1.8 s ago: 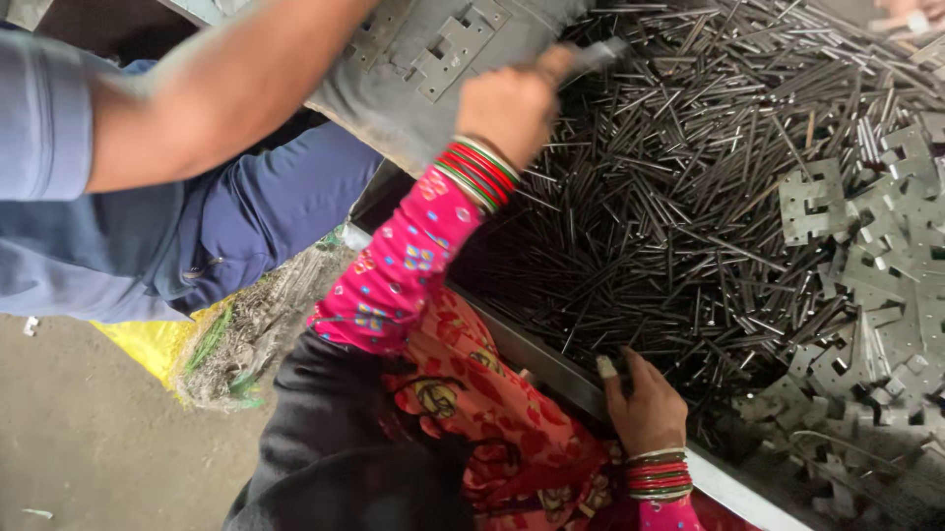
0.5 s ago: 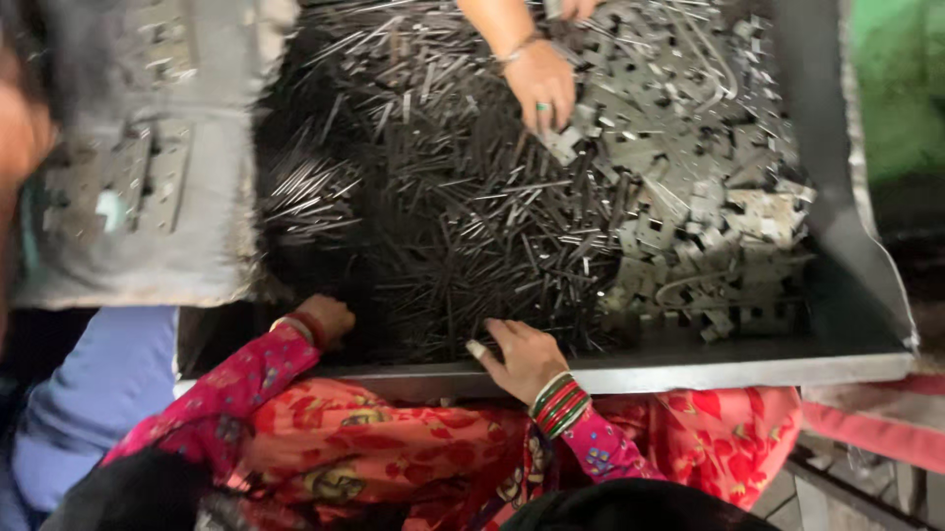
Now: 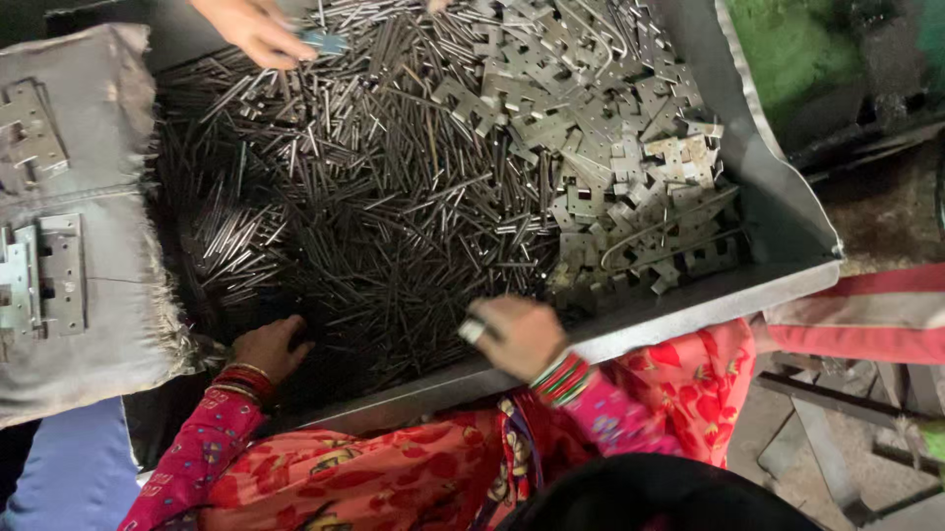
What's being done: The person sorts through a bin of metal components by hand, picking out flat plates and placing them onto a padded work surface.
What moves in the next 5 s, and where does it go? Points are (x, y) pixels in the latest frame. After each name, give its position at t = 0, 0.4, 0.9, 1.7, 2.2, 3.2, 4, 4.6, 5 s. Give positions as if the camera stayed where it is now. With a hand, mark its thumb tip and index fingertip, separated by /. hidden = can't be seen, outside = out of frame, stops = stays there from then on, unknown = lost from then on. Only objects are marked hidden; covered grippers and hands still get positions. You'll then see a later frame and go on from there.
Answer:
U-shaped metal rod tool: (664, 229) (664, 229) (664, 229) (595, 240) (506, 255) (264, 275) (362, 260) (282, 361) (330, 348)
left hand: (311, 347)/(300, 328) (309, 348)/(307, 331) (301, 360)/(289, 345) (246, 404)/(225, 391) (234, 407)/(219, 400) (210, 406)/(201, 407) (230, 397)/(213, 390) (302, 393)/(297, 390) (311, 379)/(307, 359)
right hand: (465, 329)/(475, 308) (635, 282)/(628, 249) (622, 280)/(620, 254) (629, 270)/(614, 239) (507, 241)/(528, 238) (303, 186)/(309, 193) (476, 171)/(501, 164) (476, 298)/(490, 251) (536, 169)/(550, 149)

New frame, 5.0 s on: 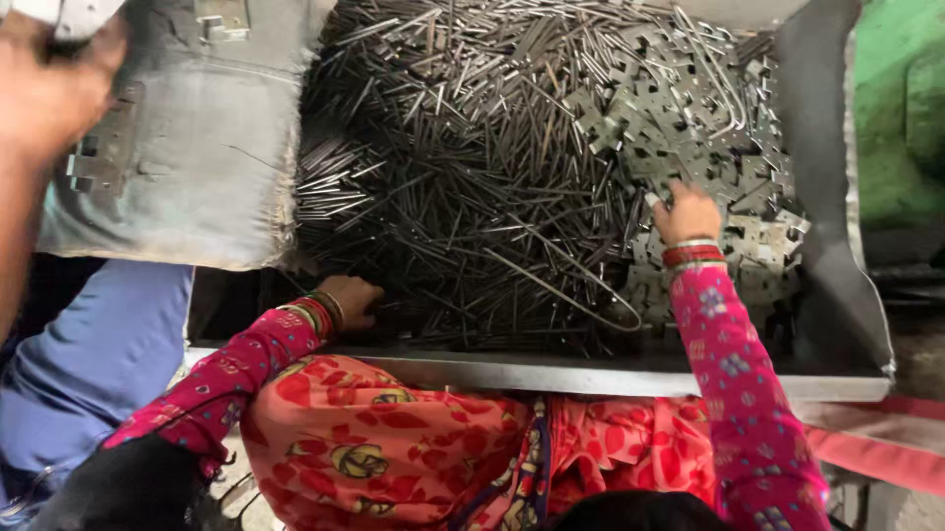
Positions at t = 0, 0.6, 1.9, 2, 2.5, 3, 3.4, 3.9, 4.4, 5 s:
U-shaped metal rod tool: (569, 280) (569, 280) (569, 280) (569, 280) (569, 280) (495, 291) (287, 348) (326, 291) (424, 262) (332, 334)
notched metal hinge plate: hidden (456, 221) (507, 243) (498, 226) (217, 78) (203, 146) (203, 146) hidden hidden hidden
notched metal hinge plate: (672, 199) (653, 181) (514, 245) (505, 228) (227, 79) (216, 147) (216, 147) hidden hidden hidden
left hand: (366, 320)/(367, 300) (455, 241)/(462, 228) (515, 278)/(490, 226) (487, 257)/(479, 213) (212, 118)/(202, 101) (368, 264)/(360, 242) (294, 322)/(285, 318) (292, 319)/(280, 319) stops
right hand: (647, 203)/(666, 190) (645, 182)/(663, 168) (527, 236)/(498, 233) (527, 248)/(506, 238) (573, 304)/(592, 261) (562, 297)/(590, 249) (426, 312)/(385, 280) (457, 230)/(406, 229) (576, 230)/(518, 194) (476, 274)/(422, 263)

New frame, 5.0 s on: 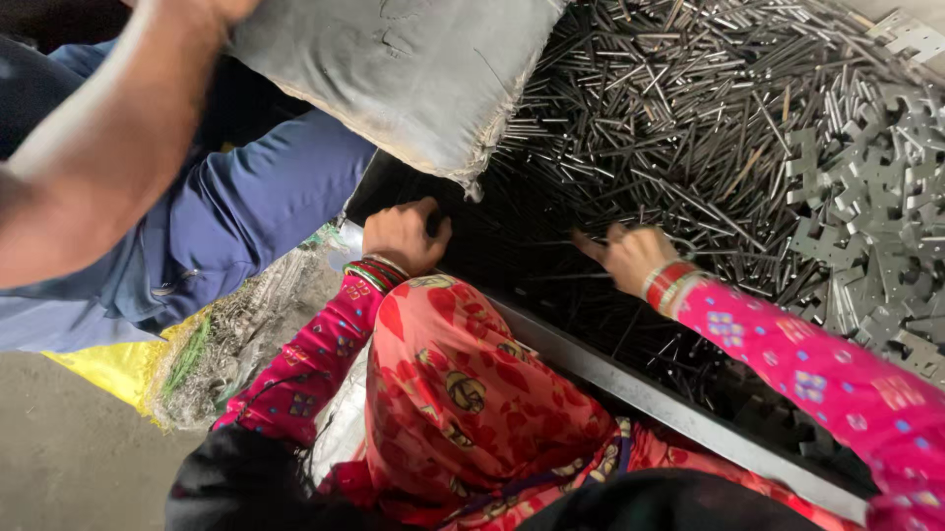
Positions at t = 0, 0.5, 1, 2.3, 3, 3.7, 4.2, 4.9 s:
U-shaped metal rod tool: (569, 258) (692, 254) (579, 300) (644, 267) (730, 284) (936, 307) outside outside
left hand: (449, 225)/(434, 219) (449, 221)/(435, 212) (446, 218)/(430, 209) (448, 218)/(433, 211) (509, 258)/(530, 232) (528, 265)/(552, 253) (533, 275)/(541, 268) (468, 260)/(464, 242)
right hand: (620, 263)/(574, 229) (765, 279)/(724, 228) (638, 317)/(601, 269) (704, 271)/(655, 241) (734, 339)/(753, 290) (841, 326)/(920, 335) (770, 231)/(804, 229) (750, 284)/(763, 266)

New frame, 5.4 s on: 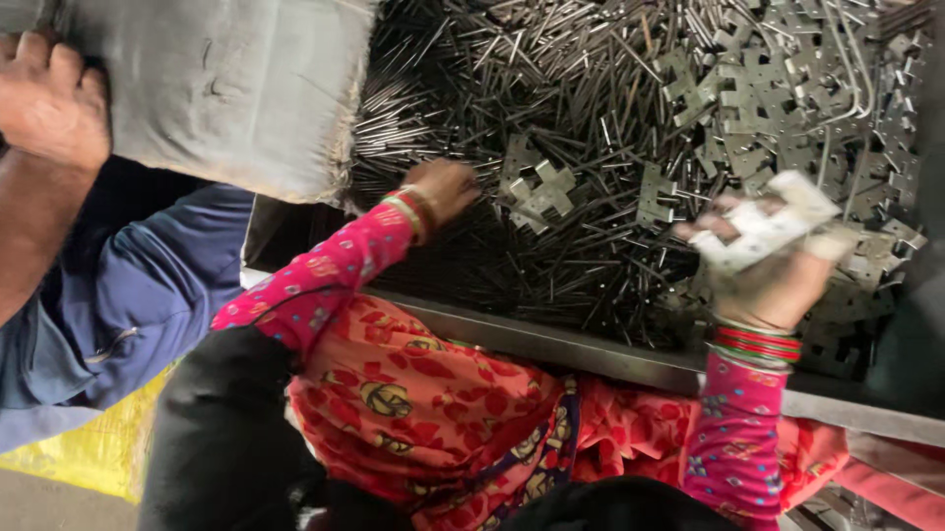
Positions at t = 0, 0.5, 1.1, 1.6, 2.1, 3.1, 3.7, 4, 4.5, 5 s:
notched metal hinge plate: (540, 192) (542, 181) (563, 175) (592, 140) (458, 13) (247, 31) (247, 31) (247, 31) (247, 31) hidden
notched metal hinge plate: (763, 221) (606, 214) (653, 261) (631, 253) (717, 242) hidden hidden hidden hidden hidden
notched metal hinge plate: (660, 196) (660, 196) (660, 196) (660, 196) (660, 196) (645, 171) (617, 131) (624, 198) outside (253, 30)
notched metal hinge plate: hidden hidden hidden hidden hidden (692, 189) (739, 238) (626, 204) outside (262, 35)
notched metal hinge plate: hidden hidden hidden hidden hidden hidden hidden hidden (728, 241) (839, 241)
left hand: (475, 194)/(463, 189) (536, 197)/(533, 171) (573, 162)/(566, 153) (580, 158)/(581, 146) (421, 57)/(408, 47) (642, 178)/(618, 168) (606, 134)/(601, 126) (613, 218)/(614, 183) (256, 2)/outside (541, 160)/(530, 127)
right hand: (843, 217)/(767, 200) (600, 236)/(607, 213) (650, 242)/(644, 230) (651, 233)/(636, 217) (676, 250)/(697, 225) (666, 187)/(684, 195) (768, 210)/(748, 203) (651, 200)/(634, 190) (717, 265)/(744, 256) (868, 242)/(817, 215)

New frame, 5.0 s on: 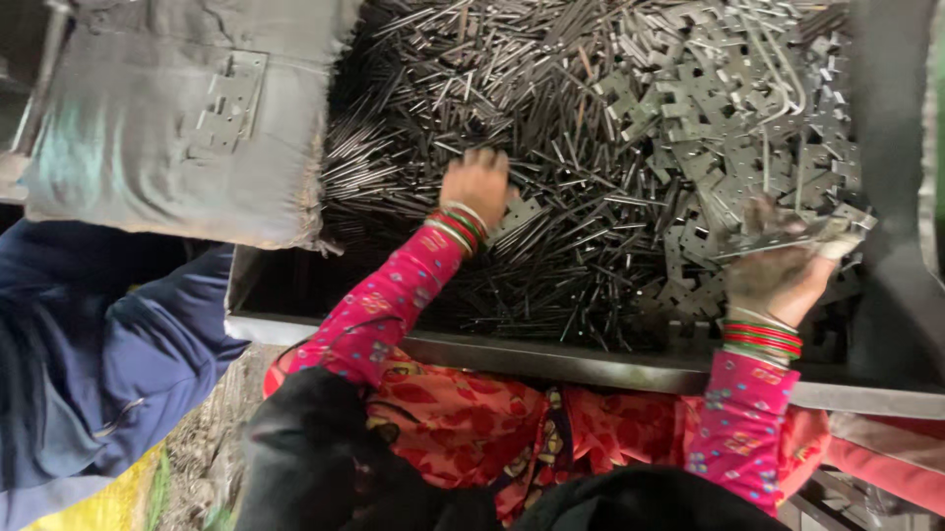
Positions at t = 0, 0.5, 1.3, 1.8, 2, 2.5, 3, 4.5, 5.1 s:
U-shaped metal rod tool: (783, 170) (783, 170) (783, 170) (783, 170) (783, 170) (783, 170) (783, 170) (785, 175) (462, 193)
notched metal hinge plate: (514, 218) (520, 205) (554, 196) (228, 76) (209, 124) stops
notched metal hinge plate: (797, 239) (570, 216) (565, 203) (233, 78) (218, 125) stops
notched metal hinge plate: (484, 192) (484, 192) (484, 192) (484, 192) (484, 192) (480, 185) (546, 152) (207, 147) (207, 147)
notched metal hinge plate: hidden hidden hidden hidden (713, 230) (625, 200) (662, 196) (216, 145) (216, 145)
left hand: (513, 192)/(499, 163) (529, 209)/(515, 197) (548, 212)/(549, 185) (214, 112)/(196, 82) (360, 101)/(340, 79) (476, 196)/(464, 175) (503, 107)/(530, 150) (312, 251)/(312, 235) (284, 290)/(282, 285)
right hand: (822, 237)/(774, 216) (578, 224)/(578, 210) (592, 239)/(591, 220) (680, 253)/(698, 239) (682, 244)/(707, 230) (601, 203)/(612, 195) (657, 181)/(660, 179) (758, 205)/(802, 206) (543, 228)/(543, 194)

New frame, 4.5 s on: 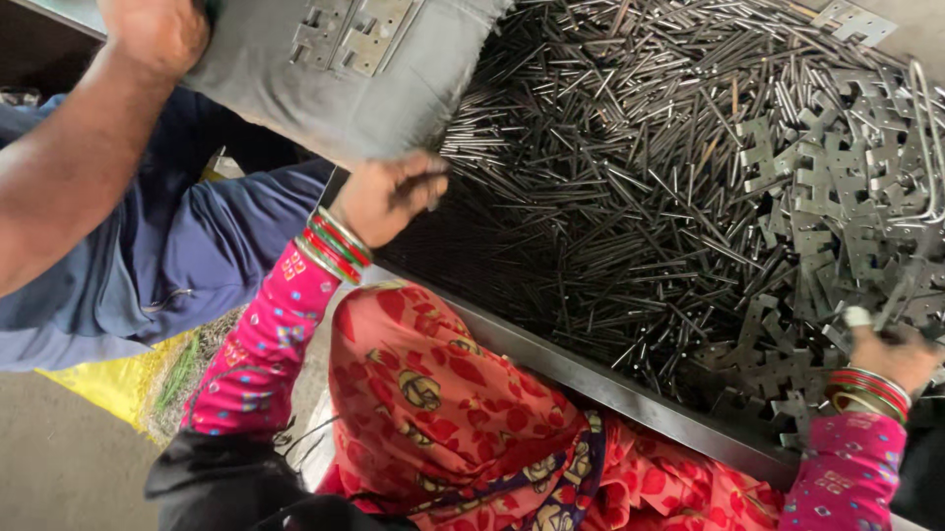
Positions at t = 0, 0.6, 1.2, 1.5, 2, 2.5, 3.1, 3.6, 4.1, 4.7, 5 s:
U-shaped metal rod tool: (904, 288) (599, 189) (482, 190) (563, 204) (463, 266) (566, 225) (507, 287) (661, 292) (494, 141) (491, 182) (600, 275)
left hand: (438, 191)/(441, 175) (383, 218)/(380, 213) (375, 223)/(367, 215) stops
right hand: (851, 307)/(894, 325) (635, 252)/(648, 220) (533, 179)/(499, 165) (640, 203)/(601, 174) (524, 259)/(490, 232) (639, 218)/(592, 201) (578, 286)/(539, 257) (761, 302)/(714, 265) (565, 180)/(549, 130) (571, 207)/(550, 164) (677, 313)/(647, 250)

